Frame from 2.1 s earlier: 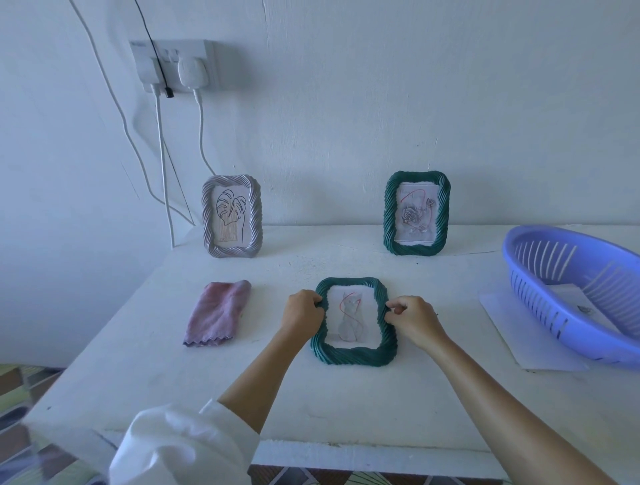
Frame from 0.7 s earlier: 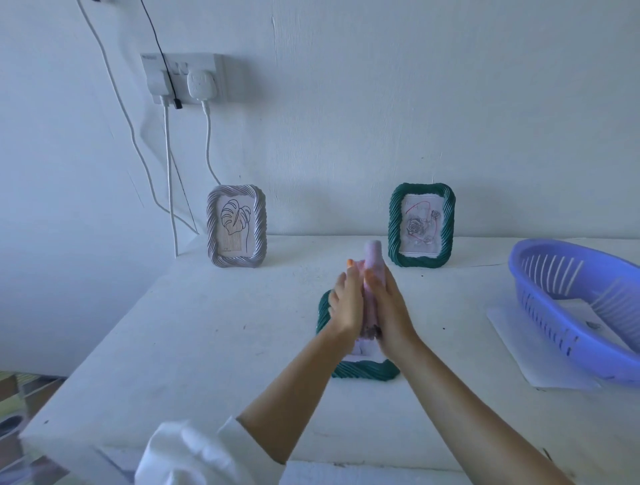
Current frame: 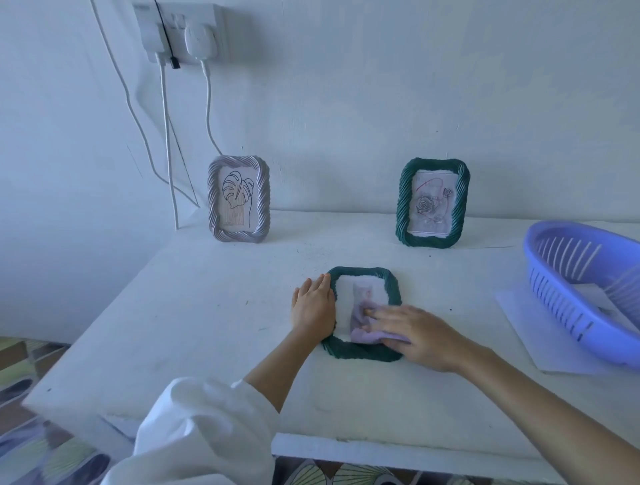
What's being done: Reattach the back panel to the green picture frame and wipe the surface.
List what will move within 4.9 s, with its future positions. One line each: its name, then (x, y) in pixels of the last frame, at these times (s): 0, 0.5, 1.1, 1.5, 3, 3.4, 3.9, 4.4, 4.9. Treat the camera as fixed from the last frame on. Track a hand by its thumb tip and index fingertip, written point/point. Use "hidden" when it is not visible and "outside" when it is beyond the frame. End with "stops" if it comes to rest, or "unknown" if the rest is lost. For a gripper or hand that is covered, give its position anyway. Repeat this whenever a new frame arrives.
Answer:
green picture frame with cat drawing: (361, 313) (363, 313) (363, 313) (367, 316) (361, 315) (361, 278) (342, 187) (336, 195) (335, 196)
pink cloth: (372, 326) (380, 314) (368, 288) (397, 281) (216, 299) stops
left hand: (326, 287)/(324, 270) (327, 286)/(326, 271) (326, 287)/(325, 269) (359, 266)/(340, 246) (326, 301)/(318, 310) (333, 283)/(321, 267) (318, 202)/(308, 189) (314, 209)/(306, 198) (302, 214)/(303, 203)
right hand: (382, 336)/(360, 322) (391, 320)/(368, 312) (369, 296)/(351, 288) (394, 263)/(383, 259) (393, 311)/(408, 330) (387, 288)/(391, 277) (367, 200)/(367, 189) (354, 207)/(354, 200) (354, 212)/(361, 201)

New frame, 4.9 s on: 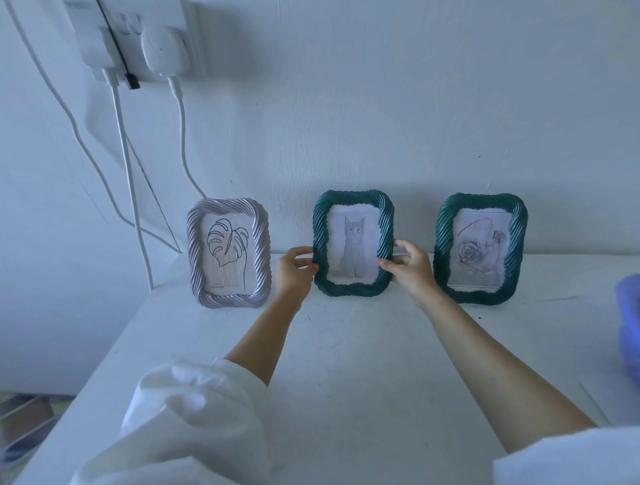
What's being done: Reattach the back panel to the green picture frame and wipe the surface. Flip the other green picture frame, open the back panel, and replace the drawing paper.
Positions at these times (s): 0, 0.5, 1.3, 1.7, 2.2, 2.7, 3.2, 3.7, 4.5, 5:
green picture frame with red scribble: (480, 248) (480, 248) (480, 248) (480, 248) (478, 248) (484, 257) (469, 415) (433, 422) (423, 426) (414, 425)
brown cardboard back panel: hidden hidden hidden hidden hidden hidden hidden (433, 423) (422, 426) (415, 424)
left hand: (311, 267)/(311, 251) (312, 269)/(311, 254) (314, 275)/(311, 260) (317, 256)/(321, 242) (455, 289)/(444, 245) (456, 286)/(434, 248) (457, 340)/(458, 348) (363, 392)/(372, 400) (376, 359)/(375, 347) (379, 352)/(374, 354)
right hand: (378, 262)/(385, 246) (378, 266)/(387, 249) (381, 271)/(390, 252) (411, 259)/(420, 246) (509, 265)/(530, 244) (524, 277)/(532, 256) (456, 396)/(452, 377) (475, 376)/(457, 367) (457, 368)/(446, 352) (445, 360)/(442, 366)

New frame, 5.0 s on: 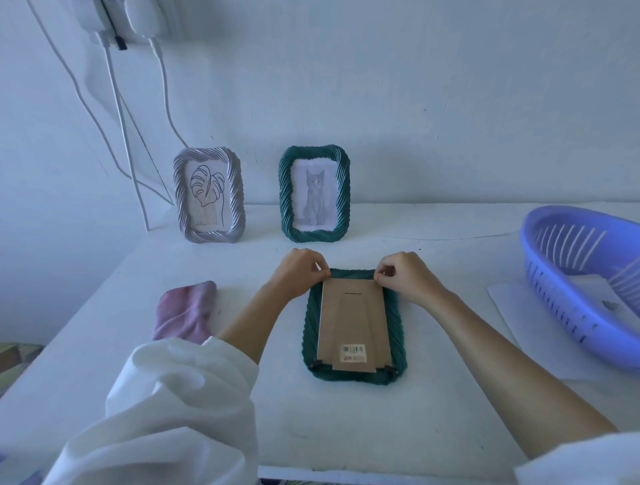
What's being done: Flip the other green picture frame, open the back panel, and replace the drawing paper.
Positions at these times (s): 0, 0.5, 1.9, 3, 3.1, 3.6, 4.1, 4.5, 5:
brown cardboard back panel: (353, 324) (357, 321) (355, 324) (359, 316) (359, 316) (359, 314) (360, 311) (358, 312) (301, 286)
left hand: (327, 270)/(325, 273) (329, 268)/(322, 266) (322, 374)/(327, 357) (323, 305)/(325, 300) (323, 302)/(326, 300) (328, 297)/(332, 301) (338, 305)/(331, 291) (324, 312)/(336, 294) (270, 289)/(282, 269)
right hand: (380, 276)/(378, 281) (376, 271)/(379, 268) (392, 376)/(389, 364) (396, 316)/(397, 318) (395, 315)/(395, 316) (396, 314)/(396, 318) (396, 312)/(388, 315) (406, 311)/(389, 305) (393, 317)/(389, 302)

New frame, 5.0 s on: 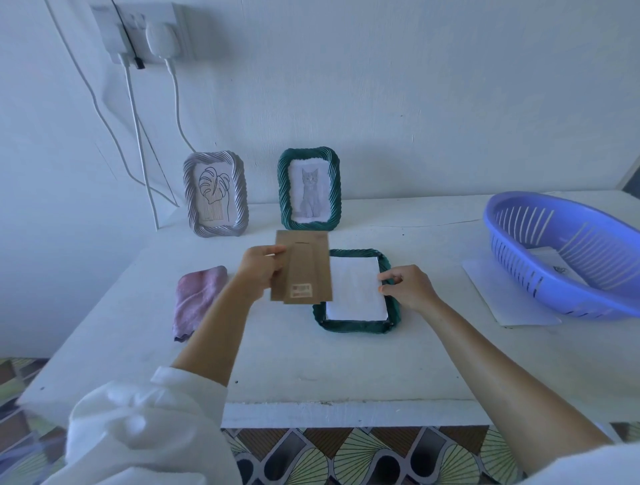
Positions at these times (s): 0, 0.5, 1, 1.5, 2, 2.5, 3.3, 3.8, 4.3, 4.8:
brown cardboard back panel: (302, 266) (269, 293) stops
rose drawing paper: (356, 288) (356, 288) (357, 288) (357, 285) (356, 278) (468, 280) (513, 302) (507, 298) stops
white paper with grey sketch: (556, 267) (556, 267) (556, 267) (556, 267) (556, 267) hidden hidden (540, 268) (570, 258) (412, 252)
purple plastic basket: (566, 255) (566, 255) (566, 255) (566, 255) (566, 255) (594, 255) (583, 255) (570, 258) (557, 258) (570, 255)
left hand: (276, 268)/(285, 252) (248, 278)/(254, 273) (332, 280)/(324, 289) (334, 277)/(328, 269) (327, 268)/(332, 269) (440, 269)/(440, 259) (496, 265)/(482, 264) (522, 243)/(503, 228) (521, 232)/(507, 224) (391, 232)/(404, 236)
right hand: (382, 286)/(379, 276) (381, 286)/(377, 276) (380, 287)/(377, 277) (380, 288)/(378, 276) (382, 276)/(377, 270) (524, 266)/(541, 262) (511, 267)/(549, 267) (567, 294)/(580, 279) (599, 264)/(610, 264) (403, 236)/(405, 247)

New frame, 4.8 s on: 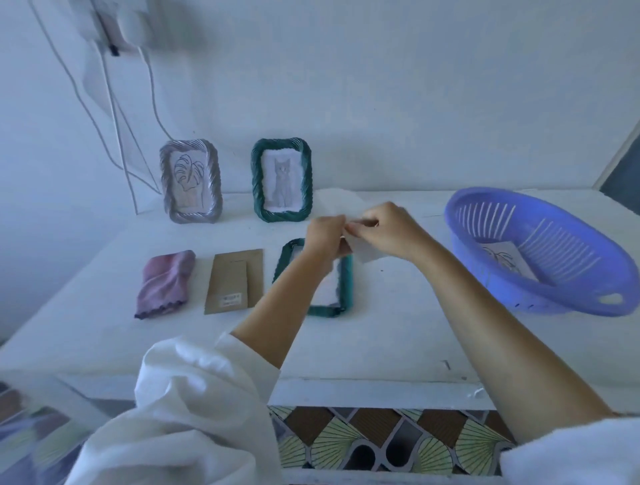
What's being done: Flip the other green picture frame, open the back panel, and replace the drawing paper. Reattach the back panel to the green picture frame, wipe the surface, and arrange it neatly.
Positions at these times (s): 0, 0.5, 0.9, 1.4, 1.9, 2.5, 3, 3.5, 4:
white paper with grey sketch: (362, 240) (312, 275) stops
left hand: (345, 221)/(356, 225) (293, 264)/(284, 255) (296, 267)/(291, 256) (299, 268)/(295, 254) (297, 269)/(294, 255) (295, 273)/(281, 270) (294, 273)/(281, 272) (262, 247)/(260, 238) (249, 289)/(242, 262)
right hand: (351, 224)/(354, 235) (328, 272)/(335, 264) (336, 271)/(340, 267) (339, 275)/(341, 269) (339, 275)/(341, 270) (341, 272)/(341, 270) (344, 265)/(344, 258) (335, 278)/(333, 269) (335, 276)/(335, 267)

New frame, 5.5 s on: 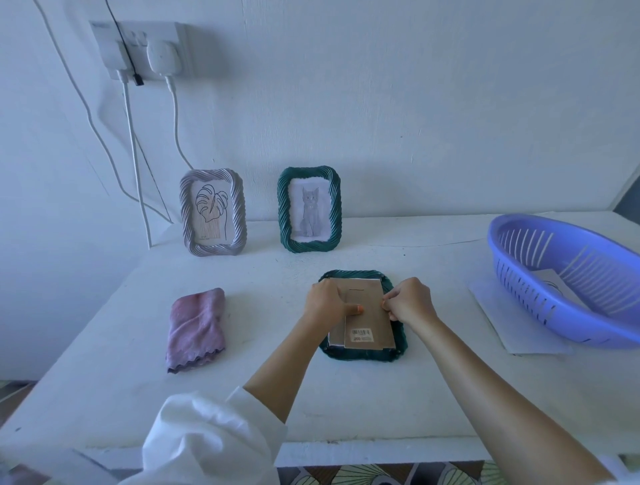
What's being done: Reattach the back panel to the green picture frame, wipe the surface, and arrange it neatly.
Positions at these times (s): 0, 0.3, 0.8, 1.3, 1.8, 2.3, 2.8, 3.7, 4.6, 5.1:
left hand: (363, 306)/(343, 301) (362, 306)/(341, 299) (364, 307)/(344, 301) (363, 306)/(341, 294) (342, 296)/(338, 297) (328, 310)/(329, 309) (332, 312)/(334, 312) (330, 345)/(331, 335) stops
right hand: (391, 303)/(390, 305) (389, 306)/(386, 302) (390, 301)/(386, 296) (390, 301)/(387, 298) (389, 308)/(391, 307) (382, 325)/(395, 321) (381, 325)/(396, 320) (391, 345)/(387, 337) stops

